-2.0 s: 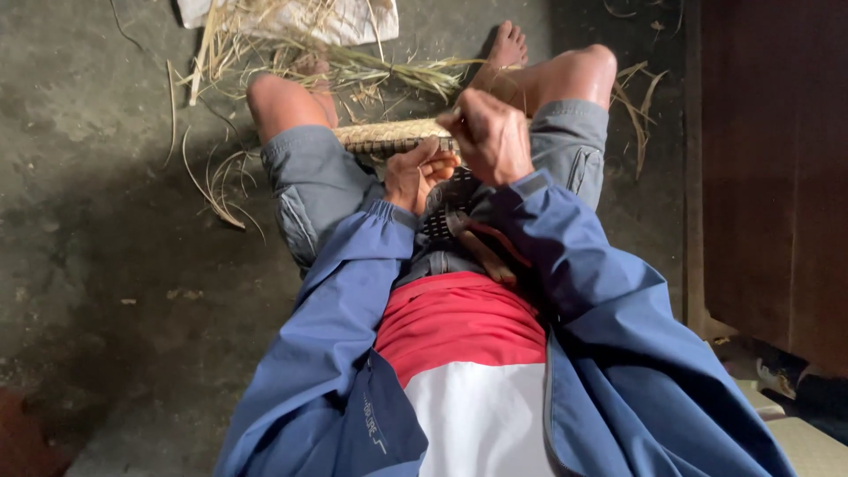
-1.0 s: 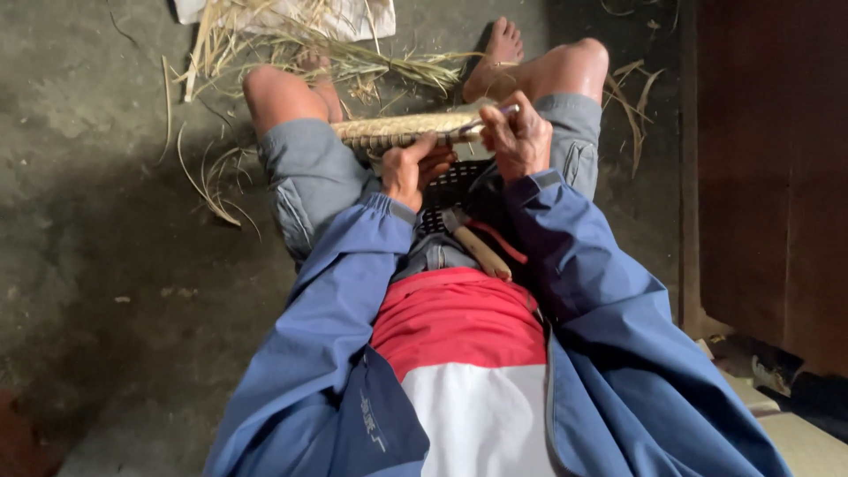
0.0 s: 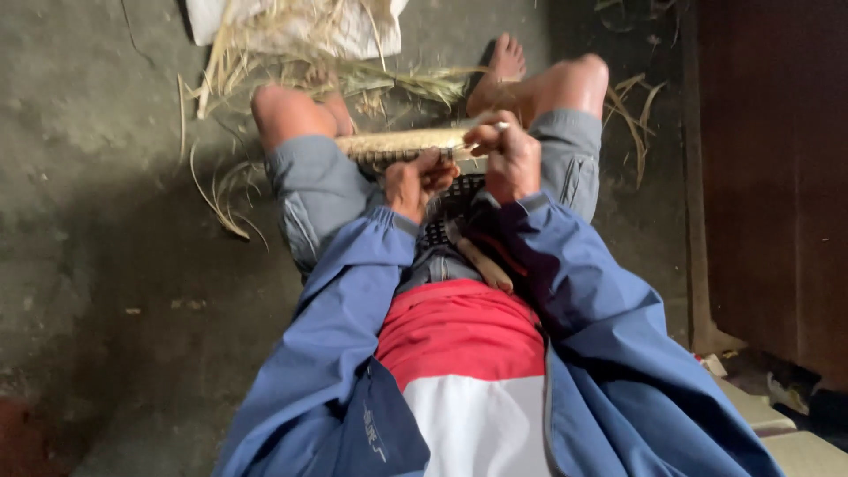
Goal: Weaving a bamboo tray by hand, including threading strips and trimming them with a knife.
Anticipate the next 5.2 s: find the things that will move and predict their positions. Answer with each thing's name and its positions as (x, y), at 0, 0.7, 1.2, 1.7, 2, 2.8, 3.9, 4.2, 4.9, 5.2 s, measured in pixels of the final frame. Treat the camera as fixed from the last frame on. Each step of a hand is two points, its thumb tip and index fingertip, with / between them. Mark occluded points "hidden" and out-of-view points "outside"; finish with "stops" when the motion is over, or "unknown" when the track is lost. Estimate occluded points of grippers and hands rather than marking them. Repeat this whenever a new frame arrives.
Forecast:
woven bamboo tray: (417, 144) (431, 128) (426, 132) (428, 140) stops
small awl with purple handle: (485, 135) (493, 183) (485, 184) (484, 190) (483, 194) (491, 192) stops
long thin bamboo strip: hidden hidden hidden hidden (458, 101) (504, 128) (491, 200) (500, 235) (524, 243) (522, 228)
left hand: (436, 150)/(443, 158) (427, 132)/(431, 145) (451, 108)/(460, 103) (458, 116)/(470, 112) (473, 134)/(475, 129) (503, 129)/(503, 128) (456, 219)/(462, 206) (475, 245)/(486, 243) (497, 262)/(505, 266) (484, 246)/(493, 237)
right hand: (490, 113)/(480, 129) (498, 189)/(498, 182) (489, 190)/(489, 187) (489, 199)/(490, 196) (487, 207)/(487, 200) (521, 118)/(516, 114) (533, 195)/(532, 161) (528, 225)/(522, 202) (578, 219)/(562, 209) (560, 216)/(556, 214)

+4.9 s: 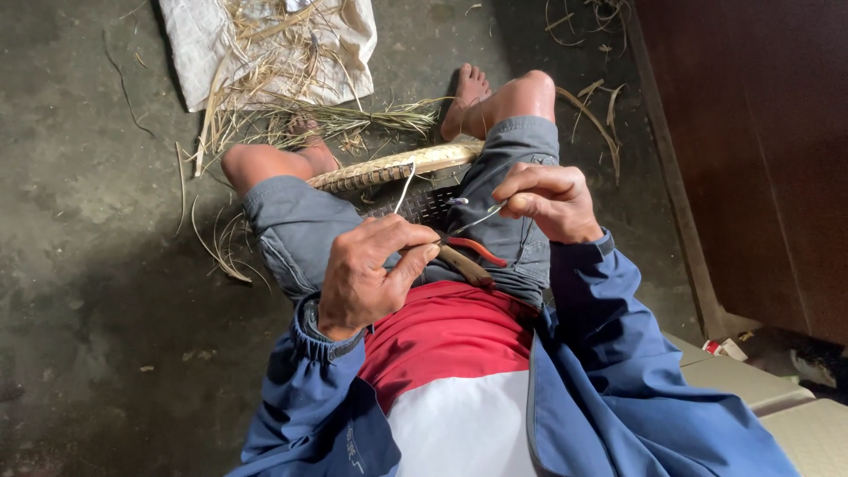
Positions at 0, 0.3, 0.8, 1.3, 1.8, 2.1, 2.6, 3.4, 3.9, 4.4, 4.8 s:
knife with wooden handle: (460, 262) (460, 262) (460, 262) (460, 262) (460, 262) (455, 258) (473, 248) (513, 226) (478, 262) (486, 264) (566, 211)
long thin bamboo strip: (464, 228) (459, 216) (439, 198) (427, 214) (435, 215) (418, 259) (420, 274) (437, 256) (416, 223) (421, 229) (413, 295)
left hand: (435, 243)/(442, 245) (422, 231)/(427, 222) (412, 227)/(414, 214) (411, 200)/(413, 194) (399, 198)/(409, 197) (379, 205)/(381, 199) (393, 218)/(390, 206) (405, 218)/(402, 208) (413, 222)/(422, 217) (422, 229)/(432, 235) (414, 251)/(427, 255)
right hand: (511, 202)/(500, 198) (496, 202)/(496, 203) (469, 197)/(471, 200) (436, 228)/(438, 221) (457, 197)/(453, 198) (453, 245)/(451, 237) (439, 259)/(429, 244) (487, 202)/(463, 177) (445, 232)/(421, 205) (446, 232)/(424, 216) (543, 163)/(537, 130)

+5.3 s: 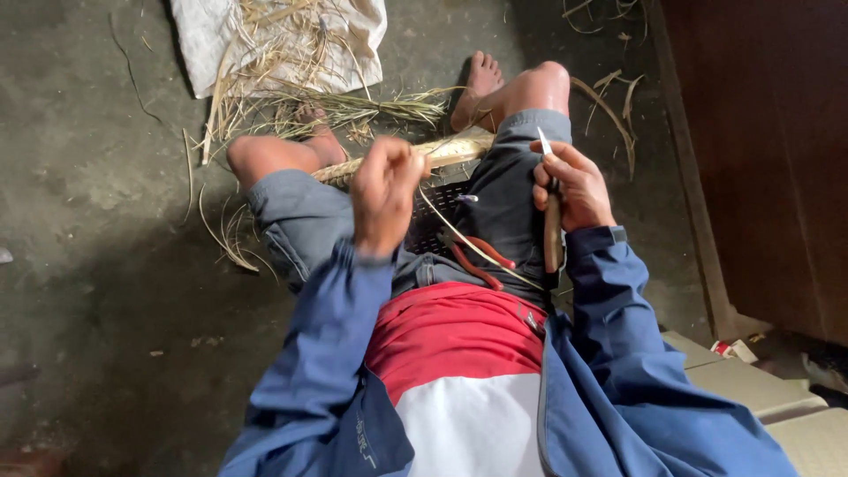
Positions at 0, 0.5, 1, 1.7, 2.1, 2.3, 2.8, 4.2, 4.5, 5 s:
knife with wooden handle: (551, 205) (557, 201) (560, 204) (576, 226) (601, 231) (606, 237) (628, 236) (545, 288) (526, 289) (535, 261)
long thin bamboo strip: (444, 221) (454, 225) (444, 191) (491, 167) (548, 161) (558, 161) (573, 165) (427, 210) (342, 286) (360, 107)
left hand: (418, 154)/(417, 164) (454, 137)/(452, 135) (414, 79)/(400, 82) (499, 169)/(489, 147) (547, 169)/(552, 161) (552, 171)/(557, 166) (566, 183)/(572, 174) (428, 92)/(426, 85) (344, 79)/(346, 61) (363, 91)/(365, 75)
right hand: (544, 158)/(534, 145) (548, 158)/(538, 148) (553, 156)/(540, 153) (556, 182)/(530, 140) (574, 186)/(555, 148) (576, 192)/(559, 153) (589, 188)/(581, 161) (493, 293)/(488, 284) (463, 302)/(475, 305) (359, 310)/(360, 297)

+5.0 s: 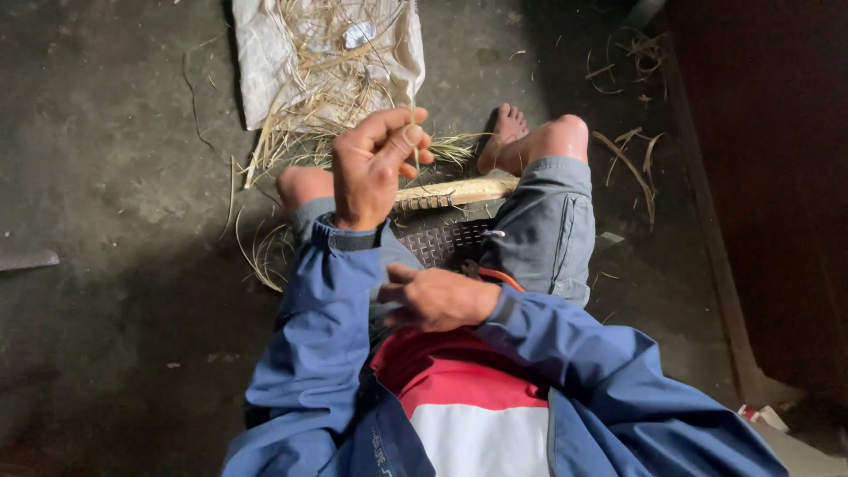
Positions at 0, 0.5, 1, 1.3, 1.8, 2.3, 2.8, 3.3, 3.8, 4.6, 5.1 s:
knife with wooden handle: (559, 284) (572, 241) (571, 263) (579, 263) (599, 256) (601, 261) (606, 258) (613, 256) (635, 246) (507, 269) (511, 255)
long thin bamboo strip: (415, 139) (509, 174) (502, 206) (499, 215) (515, 197) (521, 205) (518, 206) (524, 208) (497, 198) (428, 141) (501, 143)
left hand: (420, 126)/(422, 114) (509, 185)/(520, 171) (516, 216)/(531, 202) (517, 225)/(529, 213) (525, 216)/(533, 201) (546, 219)/(550, 203) (550, 210)/(550, 213) (551, 214)/(553, 213) (520, 188)/(519, 184) (434, 130)/(422, 123) (414, 130)/(405, 106)
right hand: (391, 322)/(392, 311) (566, 205)/(545, 166) (550, 221)/(529, 192) (556, 226)/(534, 202) (582, 221)/(562, 178) (581, 224)/(559, 182) (584, 218)/(562, 186) (591, 218)/(569, 191) (619, 212)/(601, 182) (481, 267)/(465, 256) (476, 263)/(463, 242)

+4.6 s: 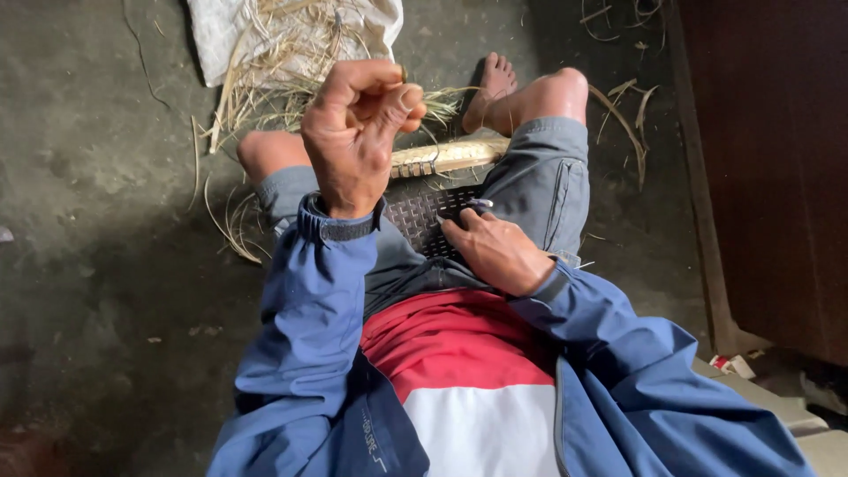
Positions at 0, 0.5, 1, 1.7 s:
woven bamboo tray: (424, 160) (424, 160) (409, 150) (406, 152)
knife with wooden handle: (497, 244) (501, 228) (490, 217) (481, 215)
long thin bamboo strip: (408, 99) (491, 101) stops
left hand: (412, 91)/(397, 82) (389, 90)/(376, 59) (399, 118)/(404, 110) (426, 129)/(433, 122)
right hand: (469, 242)/(451, 230) (464, 237)/(449, 213) (486, 229)/(478, 220) (481, 112)/(468, 111)

